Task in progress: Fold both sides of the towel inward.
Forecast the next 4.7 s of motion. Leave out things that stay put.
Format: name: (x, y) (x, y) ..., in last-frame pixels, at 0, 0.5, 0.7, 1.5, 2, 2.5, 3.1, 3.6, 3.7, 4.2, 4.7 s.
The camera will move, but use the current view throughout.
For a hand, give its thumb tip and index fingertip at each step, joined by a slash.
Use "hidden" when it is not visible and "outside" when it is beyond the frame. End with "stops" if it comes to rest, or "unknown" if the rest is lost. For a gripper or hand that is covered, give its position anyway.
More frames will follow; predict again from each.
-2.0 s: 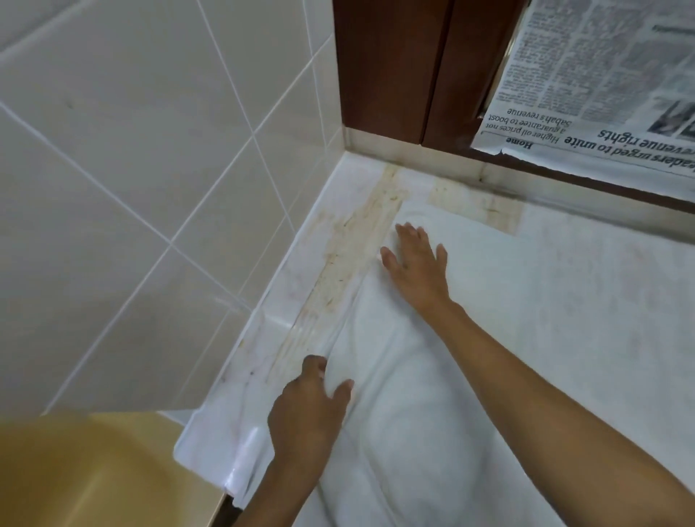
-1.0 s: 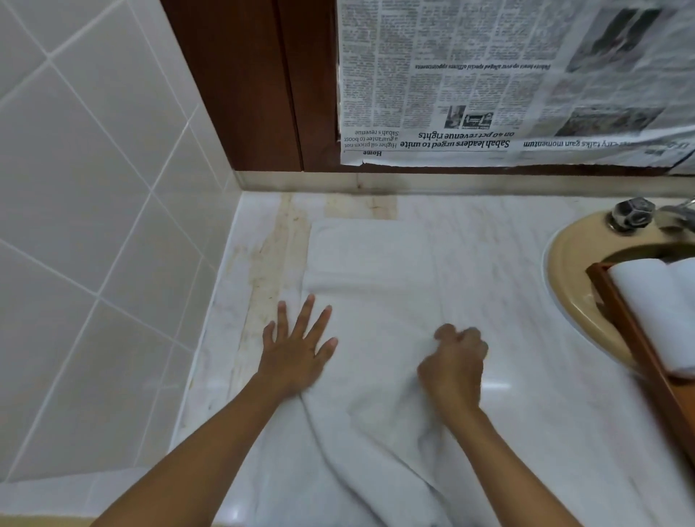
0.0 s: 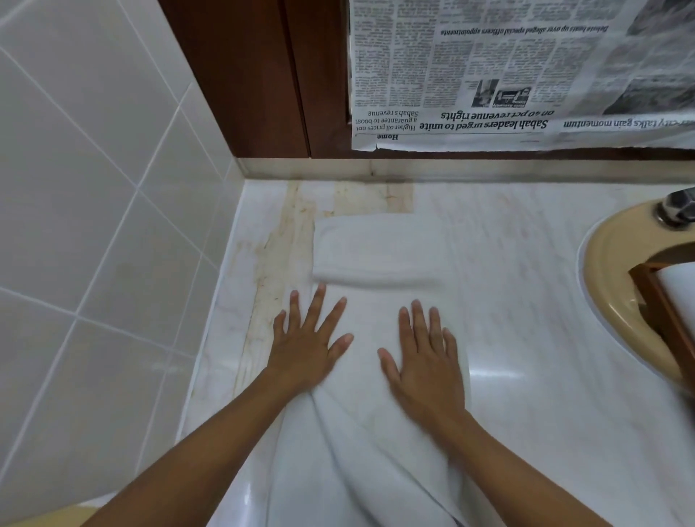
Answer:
white towel: (375, 380) (378, 377) (387, 382) (404, 358) (405, 383) (380, 439) (377, 429) (388, 386) (388, 372) (384, 353) (383, 352)
left hand: (348, 334)/(340, 295) (346, 315)/(328, 280) (329, 351)/(303, 337) (347, 242)/(337, 252) (333, 409)/(311, 404) (267, 523)/(289, 494) (282, 490)/(284, 520) (334, 341)/(328, 374) (338, 317)/(330, 345) (315, 320)/(316, 339) (316, 313)/(310, 325)
right hand: (385, 349)/(407, 310) (425, 344)/(441, 320) (458, 374)/(471, 377) (474, 264)/(477, 270) (505, 405)/(516, 416) (377, 473)/(365, 450) (350, 494)/(343, 484) (470, 356)/(471, 375) (464, 339)/(474, 361) (459, 318)/(474, 342) (460, 324)/(473, 327)

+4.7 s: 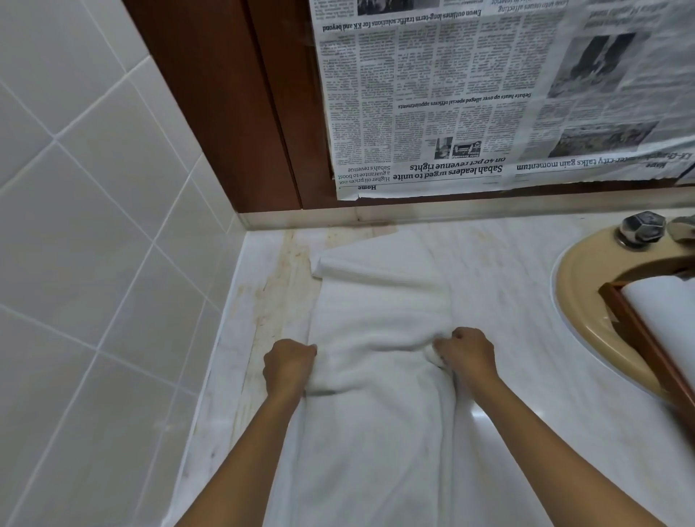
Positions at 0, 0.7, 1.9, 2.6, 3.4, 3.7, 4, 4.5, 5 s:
white towel: (375, 380) (377, 366) (378, 376) (379, 389) (375, 387) (375, 378) (374, 382) (385, 388) (385, 383)
left hand: (311, 347)/(305, 359) (327, 298)/(320, 317) (315, 378)/(298, 369) (317, 375)/(305, 374) (314, 347)/(307, 361) (312, 319)/(305, 330) (319, 330)/(307, 318) (334, 378)/(326, 345) (328, 448)/(319, 429)
right hand: (445, 349)/(456, 351) (432, 306)/(443, 308) (449, 399)/(453, 409) (446, 418)/(457, 433) (440, 405)/(451, 425) (448, 407)/(456, 421) (445, 409)/(456, 425) (459, 389)/(466, 406) (456, 459)/(479, 482)

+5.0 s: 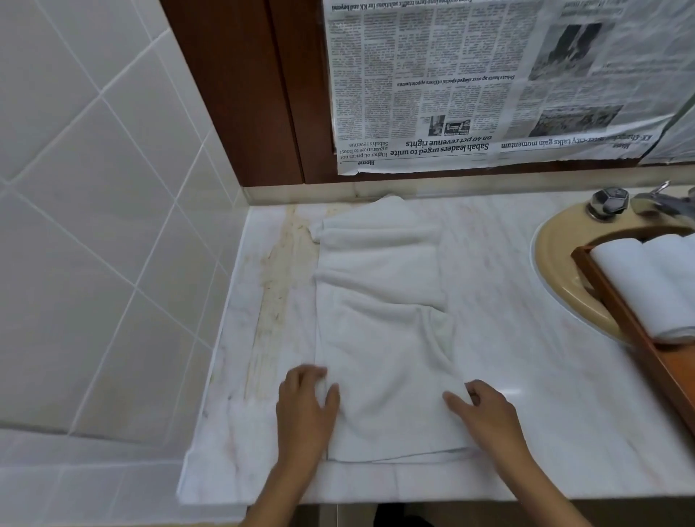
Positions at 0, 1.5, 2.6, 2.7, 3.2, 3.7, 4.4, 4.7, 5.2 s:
white towel: (386, 331) (383, 341) (384, 343) (384, 344) (384, 341) (390, 349) (396, 359) stops
left hand: (335, 388)/(326, 374) (316, 357)/(315, 370) (350, 376)/(343, 343) (350, 388)/(336, 351) (327, 385)/(308, 356) (338, 334)/(322, 312) (331, 452)/(325, 406) outside/(395, 475) outside/(367, 459)
right hand: (448, 393)/(468, 408) (449, 341)/(458, 365) (398, 312)/(401, 287) (396, 310)/(401, 282) (387, 358)/(402, 329) (451, 374)/(466, 345) (473, 444)/(492, 409) outside/(466, 456) (521, 512)/(507, 508)

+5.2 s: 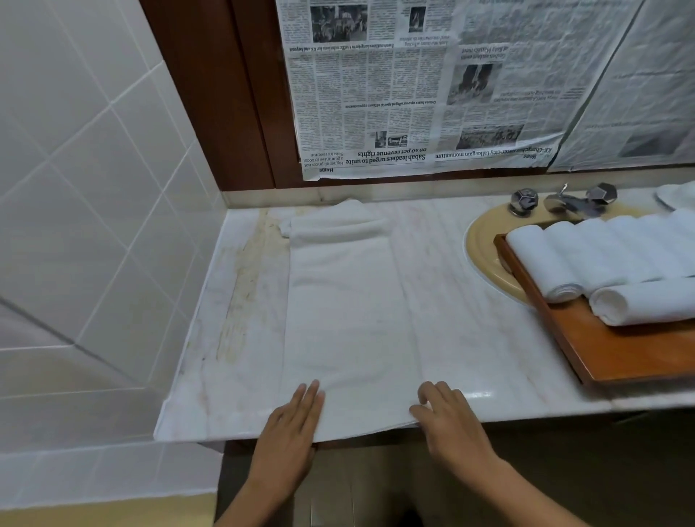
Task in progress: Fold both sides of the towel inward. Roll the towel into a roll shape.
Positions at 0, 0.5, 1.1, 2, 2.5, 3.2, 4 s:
white towel: (345, 321) (350, 320) (351, 316) (348, 310) (348, 304) (349, 310) (350, 316)
left hand: (301, 471)/(319, 400) (300, 417)/(303, 414) (295, 414)/(292, 416) (295, 388)/(289, 377) (299, 389)/(301, 386) (331, 406)/(329, 384) (332, 372)/(333, 366)
right hand: (441, 432)/(428, 427) (427, 410)/(420, 413) (426, 436)/(418, 415) (418, 399)/(410, 387) (414, 380)/(405, 370) (383, 422)/(373, 388) (368, 378)/(360, 373)

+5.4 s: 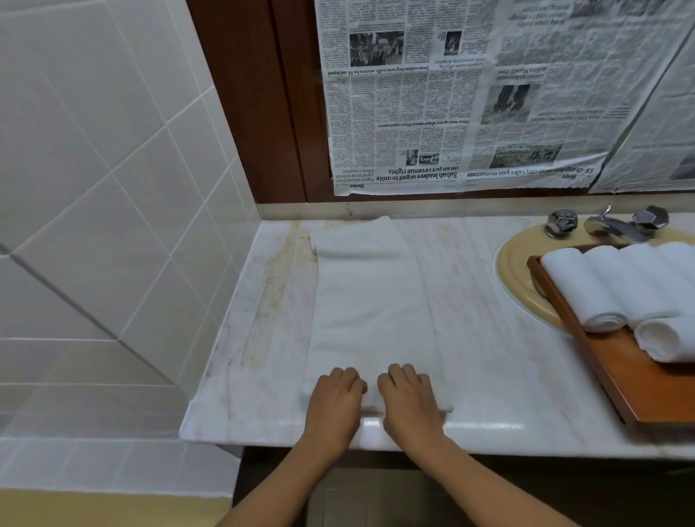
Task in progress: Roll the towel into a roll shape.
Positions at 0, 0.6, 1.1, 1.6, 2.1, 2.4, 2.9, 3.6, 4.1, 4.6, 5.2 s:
white towel: (372, 331) (372, 328) (373, 338) (373, 336) (376, 347) (375, 349) (379, 351) (378, 352) (382, 359) stops
left hand: (354, 417)/(360, 401) (357, 409)/(363, 380) (370, 419)/(370, 397) (370, 430)/(368, 394) (370, 400)/(366, 392) (366, 420)/(363, 389) (368, 407)/(369, 383) (371, 414)/(370, 382) (378, 385)/(371, 358) (374, 401)/(371, 387) (380, 371)/(380, 349)
right hand: (396, 434)/(386, 407) (393, 392)/(380, 370) (395, 431)/(388, 403) (389, 410)/(383, 382) (390, 417)/(384, 387) (395, 445)/(392, 399) (388, 389)/(382, 368) (400, 422)/(392, 392) (388, 386)/(384, 362) (397, 409)/(391, 389) (384, 377)/(388, 348)

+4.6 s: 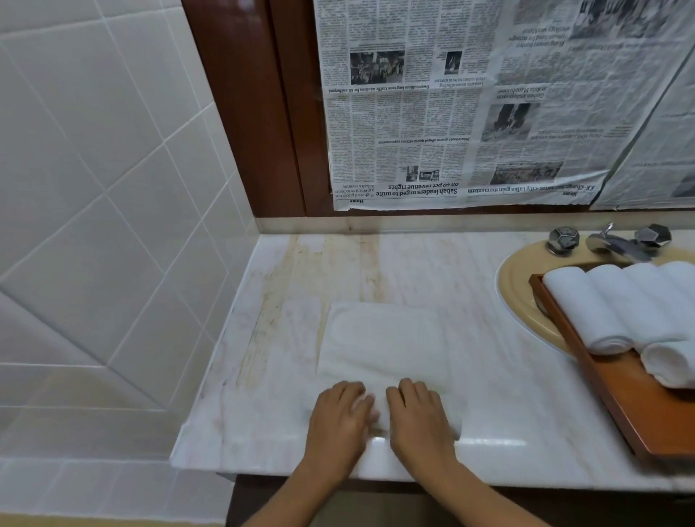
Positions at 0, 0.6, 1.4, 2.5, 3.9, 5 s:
white towel: (382, 382) (386, 383) (386, 400) (385, 405) (428, 450) outside
left hand: (374, 427)/(370, 411) (379, 395)/(380, 371) (369, 442)/(372, 396) (373, 407)/(367, 384) (389, 425)/(388, 395) (531, 379)/(515, 355)
right hand: (397, 435)/(391, 415) (384, 402)/(388, 370) (392, 455)/(402, 400) (382, 428)/(397, 390) (422, 480)/(441, 424) outside

